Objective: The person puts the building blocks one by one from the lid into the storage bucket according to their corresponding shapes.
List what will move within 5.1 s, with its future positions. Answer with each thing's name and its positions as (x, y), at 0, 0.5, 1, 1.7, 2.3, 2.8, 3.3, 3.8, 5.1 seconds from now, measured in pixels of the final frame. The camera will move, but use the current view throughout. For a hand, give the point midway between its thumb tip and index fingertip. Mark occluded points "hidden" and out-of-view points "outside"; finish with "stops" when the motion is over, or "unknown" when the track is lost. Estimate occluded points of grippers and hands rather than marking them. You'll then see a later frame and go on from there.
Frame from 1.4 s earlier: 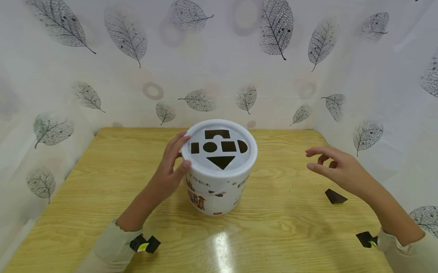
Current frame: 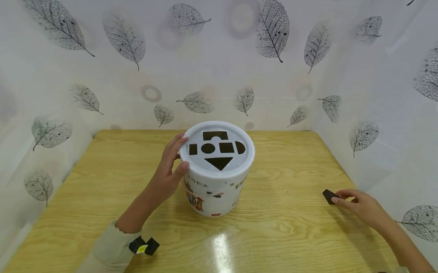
dark brown triangular block: (331, 197) (330, 196) (332, 196) (332, 196) (325, 190) (301, 176) (286, 159) (264, 143) (215, 157)
right hand: (335, 197) (332, 196) (335, 196) (337, 195) (330, 189) (307, 176) (292, 159) (270, 144) (222, 157)

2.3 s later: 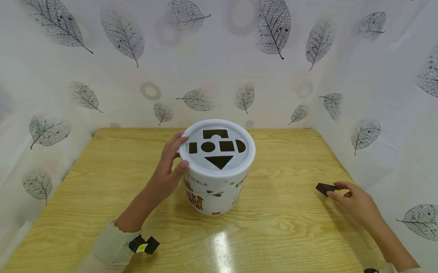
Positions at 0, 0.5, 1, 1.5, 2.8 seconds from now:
dark brown triangular block: (326, 189) (302, 175) (287, 158) (265, 142) (215, 157)
right hand: (331, 188) (308, 174) (293, 158) (271, 143) (222, 156)

